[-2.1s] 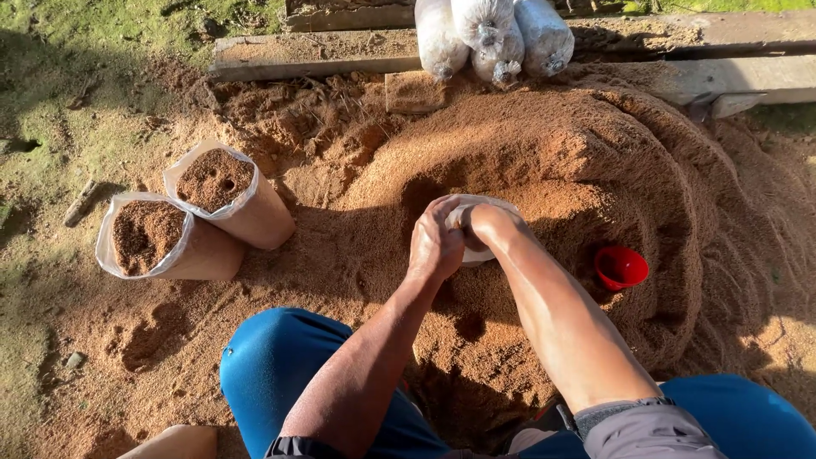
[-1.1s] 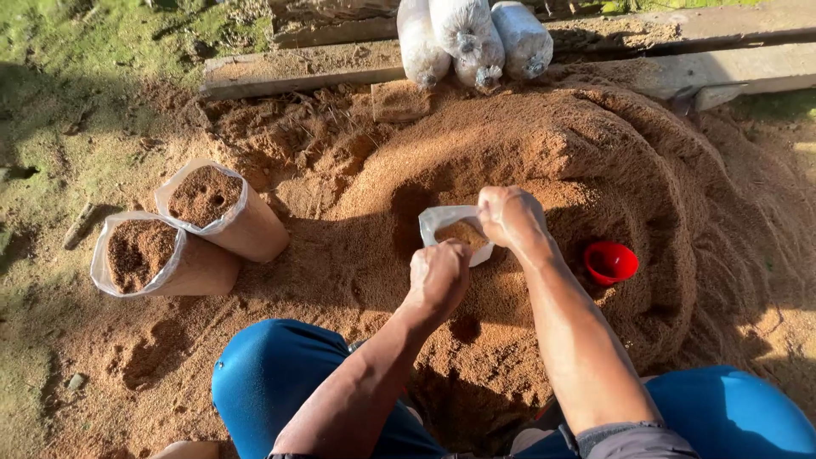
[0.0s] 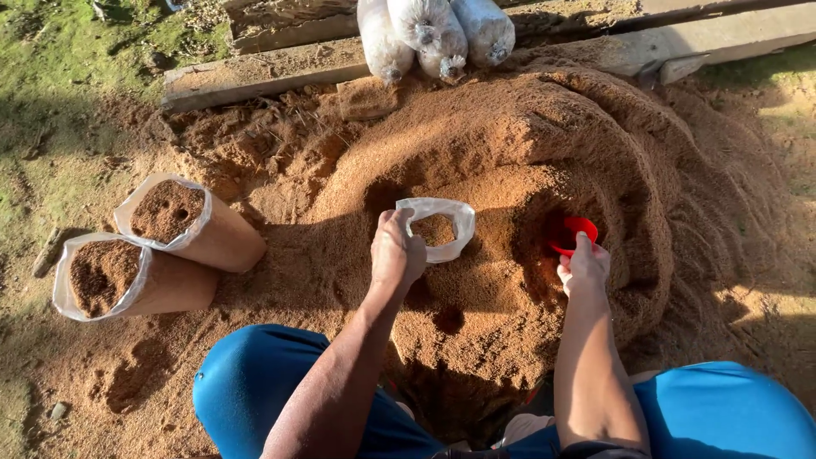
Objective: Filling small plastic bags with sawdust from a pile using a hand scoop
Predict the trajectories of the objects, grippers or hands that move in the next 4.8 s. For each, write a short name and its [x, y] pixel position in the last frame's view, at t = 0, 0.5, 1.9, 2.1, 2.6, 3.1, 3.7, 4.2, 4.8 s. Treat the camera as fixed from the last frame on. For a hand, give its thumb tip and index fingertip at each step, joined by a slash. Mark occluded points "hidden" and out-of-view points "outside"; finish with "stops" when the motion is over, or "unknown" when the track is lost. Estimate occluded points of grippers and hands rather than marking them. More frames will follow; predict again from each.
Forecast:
red plastic scoop: [575, 236] [593, 216] [473, 212] [459, 215] [554, 225] [607, 269] stops
left hand: [411, 241]/[412, 214] [410, 242]/[413, 214] [420, 238]/[421, 196] [419, 240]/[420, 197] [417, 238]/[422, 208] [407, 241]/[413, 212] [407, 240]/[415, 212] [403, 231]/[408, 221] [424, 258]/[427, 263]
right hand: [582, 236]/[591, 248] [581, 221]/[599, 220] [458, 227]/[491, 196] [446, 237]/[481, 198] [535, 227]/[579, 214] [471, 211]/[476, 213] [406, 221]/[398, 217] [409, 231]/[405, 228] [453, 205]/[448, 207]

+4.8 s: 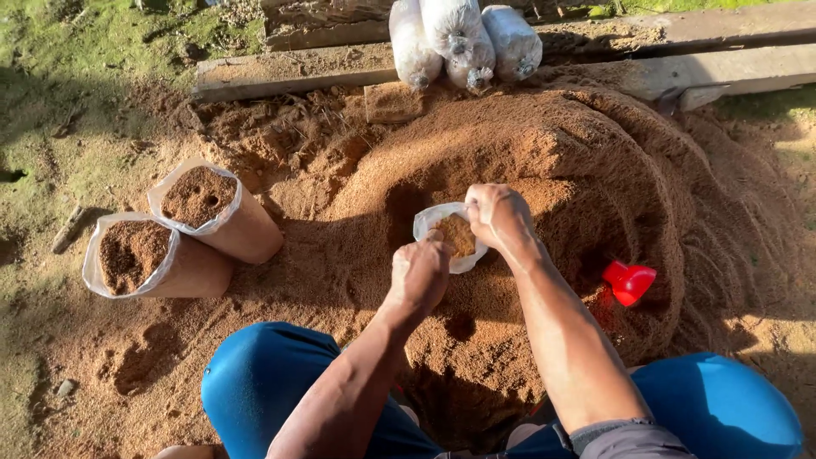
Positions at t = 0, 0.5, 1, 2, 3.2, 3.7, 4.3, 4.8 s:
small clear plastic bag of sawdust: [451, 237] [453, 230] [452, 231] [448, 232] [445, 234] [443, 236] [453, 229] [467, 227]
red plastic scoop: [629, 282] [629, 282] [629, 270] [583, 231] [579, 225] [629, 226] [586, 227] [536, 204]
left hand: [443, 258]/[445, 264] [427, 241]/[437, 252] [432, 243]/[443, 250] [438, 229]/[414, 204] [439, 230]/[400, 233] [431, 245]/[411, 234] [435, 240]/[423, 221] [450, 237]/[449, 209]
right hand: [475, 208]/[471, 209] [546, 193]/[556, 190] [611, 261]/[643, 275] [572, 244]/[612, 218] [567, 221]/[587, 231] [609, 213]/[634, 240] [595, 223]/[586, 229] [539, 204]/[535, 206]

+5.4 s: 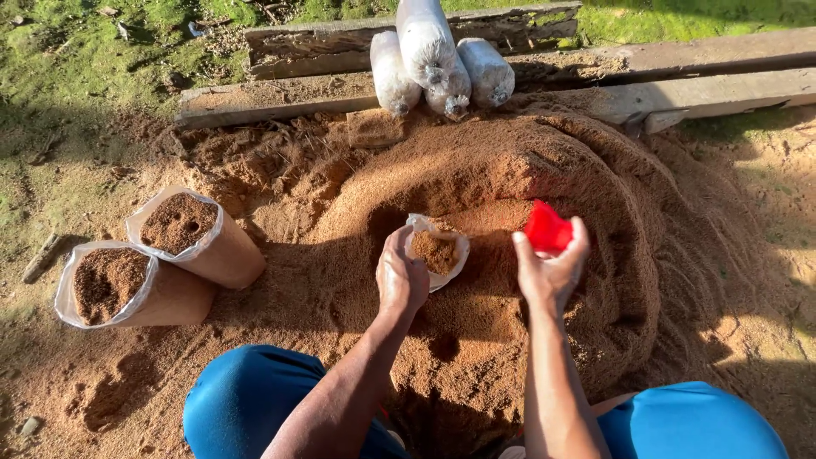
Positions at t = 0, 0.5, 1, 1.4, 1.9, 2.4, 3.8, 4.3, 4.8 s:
red plastic scoop: [548, 229] [602, 296] [602, 296] [602, 296] [602, 296] [602, 296] [597, 290] [571, 281] [515, 376]
left hand: [413, 265]/[407, 225] [419, 263]/[409, 269] [411, 264]/[409, 271] [417, 260]/[416, 266] [420, 255]/[417, 261] [409, 264]/[410, 271] [421, 246]/[390, 266] stops
right hand: [514, 237]/[577, 220] [486, 235]/[498, 234] [447, 254]/[436, 251] [418, 255]/[413, 259] [415, 253]/[412, 264] [438, 255]/[432, 252] [604, 284]/[635, 294] [579, 277]/[581, 276] [513, 365]/[515, 362]

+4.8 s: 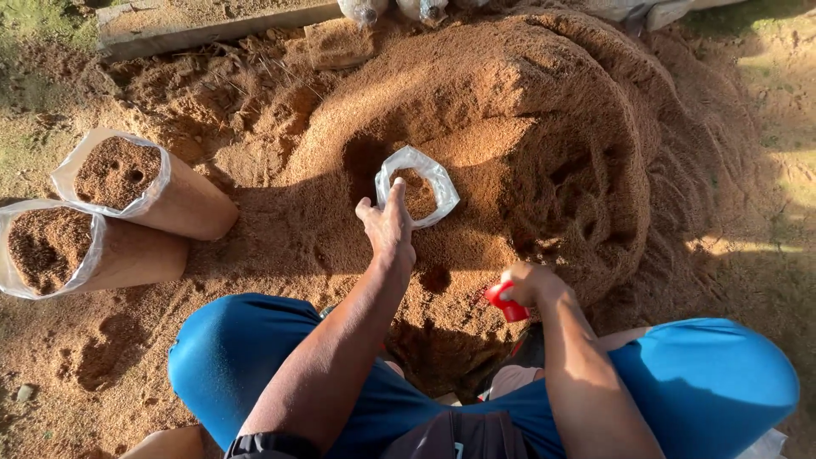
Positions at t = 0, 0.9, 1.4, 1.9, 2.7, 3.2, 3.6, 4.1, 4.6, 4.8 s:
red plastic scoop: [506, 301] [518, 224] [517, 222] [509, 169] [523, 157] [529, 184] stops
left hand: [404, 179]/[368, 202] [408, 178]/[369, 200] [409, 180]/[379, 186] [415, 177]/[381, 177] [406, 180]/[386, 194] [404, 191]/[402, 200] [394, 195]/[395, 197] stops
right hand: [504, 291]/[507, 288] [517, 212]/[533, 223] [523, 208]/[518, 214] [514, 177]/[508, 168] [492, 174]/[554, 137] [453, 170]/[471, 170] [439, 185]/[439, 166] [420, 211]/[415, 196] [401, 186]/[402, 189] [410, 198]/[411, 200]

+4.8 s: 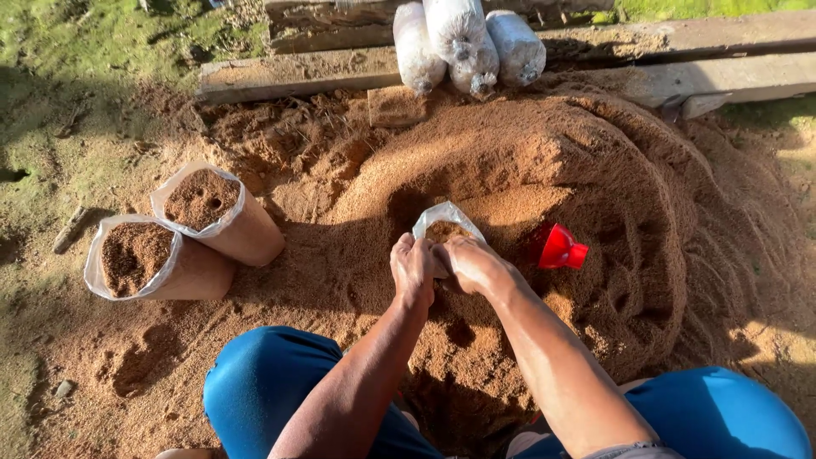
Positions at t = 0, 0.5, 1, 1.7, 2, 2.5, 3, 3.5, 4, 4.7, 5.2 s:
left hand: [430, 243]/[431, 246] [427, 236]/[425, 242] [426, 234]/[413, 227] [441, 234]/[414, 227] [415, 227]/[416, 221] [436, 219]/[407, 212] [422, 221]/[424, 211] [437, 219]/[425, 214] [432, 243]/[422, 220] [429, 219]/[413, 215] [439, 225]/[408, 230]
right hand: [445, 246]/[445, 248] [459, 247]/[455, 246] [444, 238]/[440, 241] [467, 257]/[464, 265] [441, 239]/[435, 241] [466, 244]/[467, 264] [452, 229]/[444, 230] [504, 240]/[484, 238] [462, 245]/[447, 225] [460, 224]/[447, 224] [539, 241]/[571, 240]

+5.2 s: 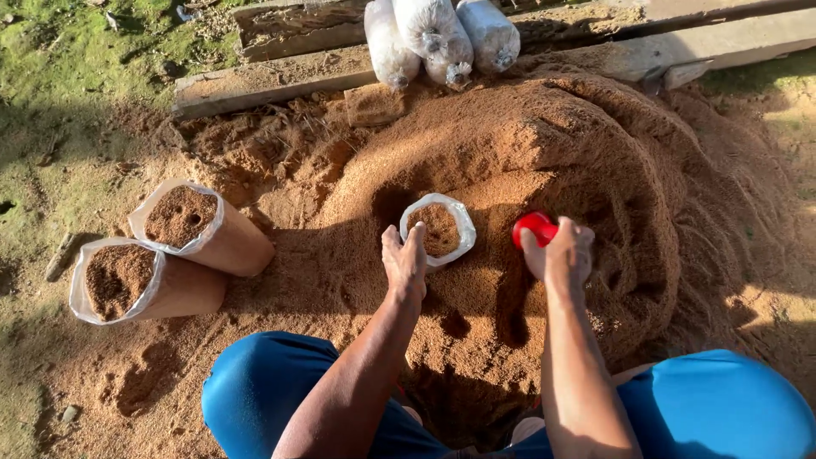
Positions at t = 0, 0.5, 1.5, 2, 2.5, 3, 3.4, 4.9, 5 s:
red plastic scoop: [534, 231] [550, 231] [548, 236] [472, 219] [538, 231] [536, 237] stops
left hand: [420, 224]/[392, 231] [419, 226]/[391, 232] [432, 225]/[429, 236] [438, 222]/[436, 234] [424, 225]/[424, 235] [418, 224]/[416, 232] [417, 230]/[418, 239] [407, 213]/[400, 224] [414, 225]/[408, 229]
right hand: [523, 230]/[556, 227] [539, 230]/[575, 229] [561, 229]/[551, 232] [454, 238]/[505, 194] [514, 236]/[568, 215] [473, 248]/[477, 247] [427, 240]/[428, 236] [442, 244]/[436, 250] [438, 244]/[433, 248]

